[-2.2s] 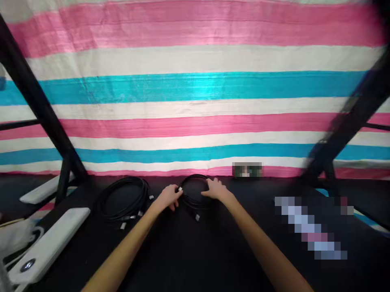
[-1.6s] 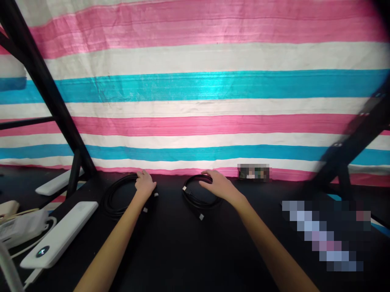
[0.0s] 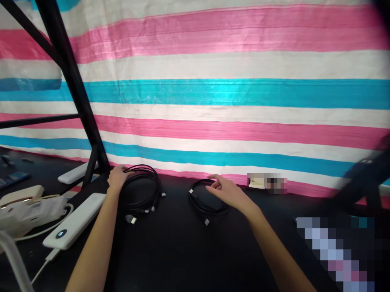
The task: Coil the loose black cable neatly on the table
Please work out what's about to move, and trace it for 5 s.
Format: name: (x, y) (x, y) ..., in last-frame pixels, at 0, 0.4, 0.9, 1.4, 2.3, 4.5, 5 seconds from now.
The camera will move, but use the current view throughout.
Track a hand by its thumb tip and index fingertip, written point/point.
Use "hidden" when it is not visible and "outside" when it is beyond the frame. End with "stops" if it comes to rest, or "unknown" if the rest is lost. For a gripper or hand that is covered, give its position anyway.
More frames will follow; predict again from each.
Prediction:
thick black cable: (139, 188) (137, 185) (127, 184) (137, 183) (146, 183) (173, 161) (167, 162)
loosely looped black cable: (142, 192) (142, 192) (142, 192) (142, 192) (142, 192) hidden (154, 191)
left hand: (133, 172)/(128, 170) (131, 162)/(127, 161) (129, 159)/(126, 161) (135, 151)/(129, 164) (135, 161)/(133, 163) unknown
right hand: (207, 187)/(207, 179) (207, 188)/(207, 181) (206, 198)/(204, 193) (203, 200)/(201, 197) (165, 169)/(164, 168) (197, 152)/(193, 149) (183, 155)/(179, 151)

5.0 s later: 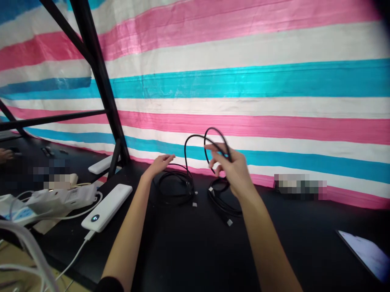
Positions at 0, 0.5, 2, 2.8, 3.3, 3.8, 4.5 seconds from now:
thick black cable: (203, 158) (189, 175) (197, 181) (230, 179) (177, 208) (173, 209) (170, 185)
loosely looped black cable: (174, 186) hidden (182, 195) (158, 175) (160, 171) (161, 169) (151, 174)
right hand: (212, 152)/(207, 147) (194, 165)/(191, 166) (213, 152)/(208, 154) (234, 150)/(233, 152) (163, 203)/(170, 190) (162, 245)/(160, 220) (175, 193)/(174, 185)

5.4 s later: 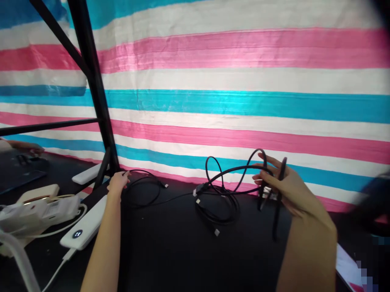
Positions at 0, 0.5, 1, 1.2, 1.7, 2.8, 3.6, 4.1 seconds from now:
thick black cable: (250, 180) (246, 199) (242, 217) (227, 223) (217, 241) (343, 255) (231, 218) (242, 198)
loosely looped black cable: (142, 188) (143, 190) (151, 185) (163, 206) (165, 215) (158, 201) (157, 208) (167, 212)

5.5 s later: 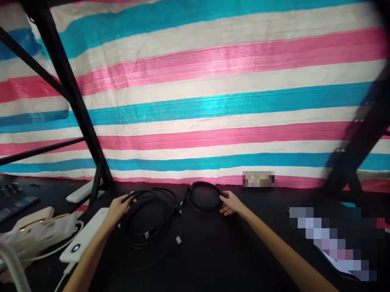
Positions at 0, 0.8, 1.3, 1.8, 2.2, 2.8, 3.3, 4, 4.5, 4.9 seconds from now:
thick black cable: (149, 217) (185, 191) (210, 176) (201, 168) (197, 172) (216, 198) (236, 234) (205, 256) (206, 234) (203, 236)
left hand: (138, 194)/(136, 203) (167, 159)/(185, 180) (167, 156)/(166, 163) (108, 160)/(109, 161) (105, 152)/(108, 154) (159, 161)/(165, 163) (165, 201)/(167, 205) (178, 199)/(182, 205) (194, 215)/(197, 213) (193, 212)/(194, 219)
right hand: (221, 196)/(224, 193) (199, 168)/(190, 167) (251, 144)/(248, 152) (306, 154)/(304, 163) (277, 151)/(279, 155) (277, 152)/(283, 161) (275, 175)/(275, 183) (204, 212)/(206, 221) (211, 204)/(210, 198) (211, 205)/(214, 217)

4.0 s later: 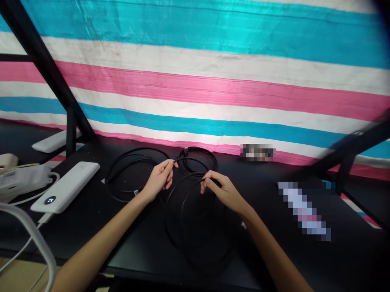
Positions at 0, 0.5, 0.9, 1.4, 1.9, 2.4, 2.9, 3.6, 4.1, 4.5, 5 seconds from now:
thick black cable: (200, 217) (204, 198) (200, 200) (202, 176) (202, 189) (194, 194) (200, 180) (201, 175) (194, 174) (204, 167) (202, 165)
left hand: (175, 161)/(178, 168) (193, 180)/(194, 177) (191, 176)/(191, 183) (186, 178)/(184, 177) (185, 179)/(188, 176) (181, 169)/(184, 175) (183, 172)/(184, 183) (182, 182)/(184, 183) (178, 174)/(176, 169) (183, 169)/(183, 167) (179, 166)/(180, 167)
right hand: (205, 178)/(205, 187) (214, 170)/(213, 164) (214, 172)/(213, 183) (228, 166)/(224, 178) (214, 171)/(216, 165) (208, 178)/(215, 193) (220, 169)/(221, 186) (221, 169)/(220, 181) (207, 177)/(207, 174) (223, 168)/(220, 168) (217, 170)/(215, 169)

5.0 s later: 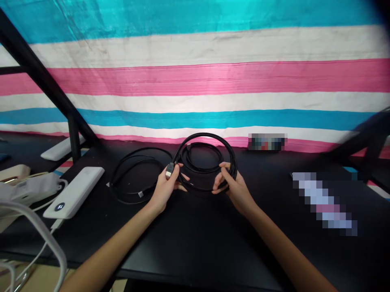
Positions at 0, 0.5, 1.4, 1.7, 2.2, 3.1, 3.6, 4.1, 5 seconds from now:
thick black cable: (205, 162) (201, 169) (198, 195) (199, 197) (196, 204) (194, 183) (191, 177) (200, 167) (200, 168)
left hand: (180, 165)/(183, 166) (166, 156)/(175, 165) (189, 174)/(185, 164) (183, 178)/(183, 165) (183, 180)/(186, 173) (177, 165)/(174, 169) (172, 161)/(168, 172) (193, 175)/(196, 177) (189, 173)/(187, 187)
right hand: (222, 166)/(219, 165) (224, 165)/(215, 164) (212, 173)/(205, 172) (211, 175)/(210, 164) (210, 179)/(204, 168) (211, 177)/(204, 171) (203, 182)/(200, 183) (212, 174)/(210, 171) (210, 179)/(207, 179)

